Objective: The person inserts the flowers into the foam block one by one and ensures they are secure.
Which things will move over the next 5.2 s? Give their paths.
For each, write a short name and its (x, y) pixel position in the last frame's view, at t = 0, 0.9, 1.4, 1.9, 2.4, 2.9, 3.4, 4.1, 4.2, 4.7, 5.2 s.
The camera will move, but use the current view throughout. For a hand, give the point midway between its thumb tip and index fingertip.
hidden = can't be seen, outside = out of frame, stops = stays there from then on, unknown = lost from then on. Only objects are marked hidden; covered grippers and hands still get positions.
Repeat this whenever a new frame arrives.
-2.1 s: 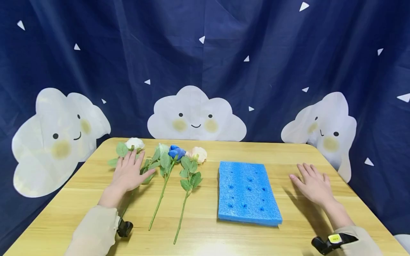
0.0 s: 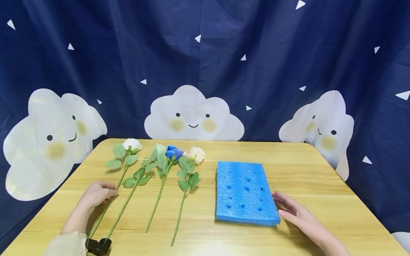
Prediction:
white rose: (121, 179) (120, 180) (115, 172) (122, 156) (143, 141) (171, 130) (192, 120) (224, 111) (228, 110) (246, 112) (258, 116)
left hand: (114, 190) (112, 192) (109, 183) (118, 164) (139, 154) (170, 148) (192, 141) (224, 136) (228, 136) (246, 138) (256, 141)

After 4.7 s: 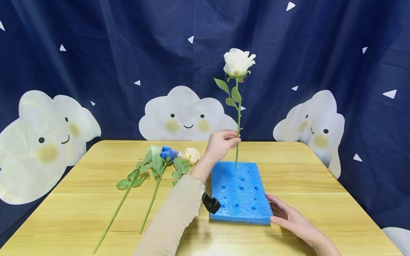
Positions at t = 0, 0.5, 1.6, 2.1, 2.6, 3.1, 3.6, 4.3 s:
white rose: (239, 112) (251, 116) (261, 123) (259, 125) (257, 126) (259, 129) stops
left hand: (239, 138) (249, 141) (256, 146) (255, 148) (254, 150) (255, 154) (254, 155) (249, 155)

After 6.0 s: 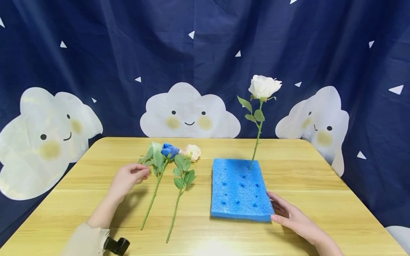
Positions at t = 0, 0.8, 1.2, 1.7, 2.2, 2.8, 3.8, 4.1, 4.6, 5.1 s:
pale green rose: (146, 164) (146, 164) (146, 164) (146, 164) (134, 184) (133, 182) (137, 169) (148, 165) (167, 157) (180, 146)
left hand: (147, 170) (122, 186) (123, 189) (126, 191) (127, 196) (127, 195) (136, 175) (147, 170) (167, 162) (180, 155)

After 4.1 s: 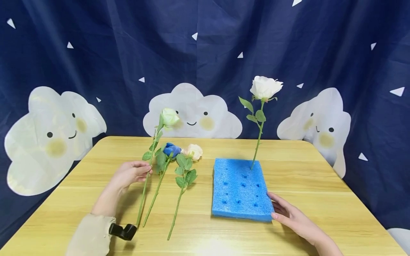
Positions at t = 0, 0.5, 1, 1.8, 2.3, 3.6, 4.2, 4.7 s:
pale green rose: (151, 163) (170, 155) (182, 145) (204, 130) (212, 122) (227, 118) stops
left hand: (150, 168) (169, 161) (182, 154) (205, 141) (213, 136) (227, 135) stops

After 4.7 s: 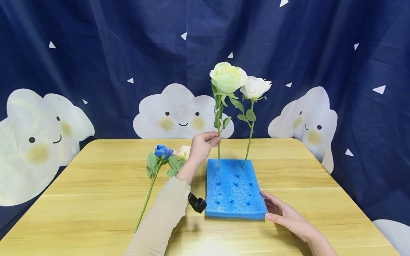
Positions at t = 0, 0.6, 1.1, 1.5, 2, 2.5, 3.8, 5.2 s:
pale green rose: (219, 121) (222, 124) (224, 126) (224, 127) (223, 127) (224, 127) stops
left hand: (219, 137) (221, 140) (223, 143) (223, 144) (221, 143) (222, 144) (195, 152) (172, 191)

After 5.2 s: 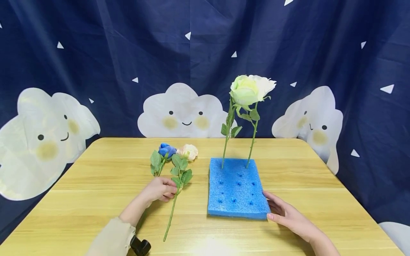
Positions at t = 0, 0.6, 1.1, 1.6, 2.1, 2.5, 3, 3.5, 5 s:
peach rose: (177, 190) (179, 188) (180, 188) (177, 181) (174, 168) (178, 158) (186, 148) (203, 136) (265, 151)
left hand: (175, 189) (179, 197) (177, 195) (175, 187) (173, 175) (178, 170) (188, 164) (204, 160) (263, 166)

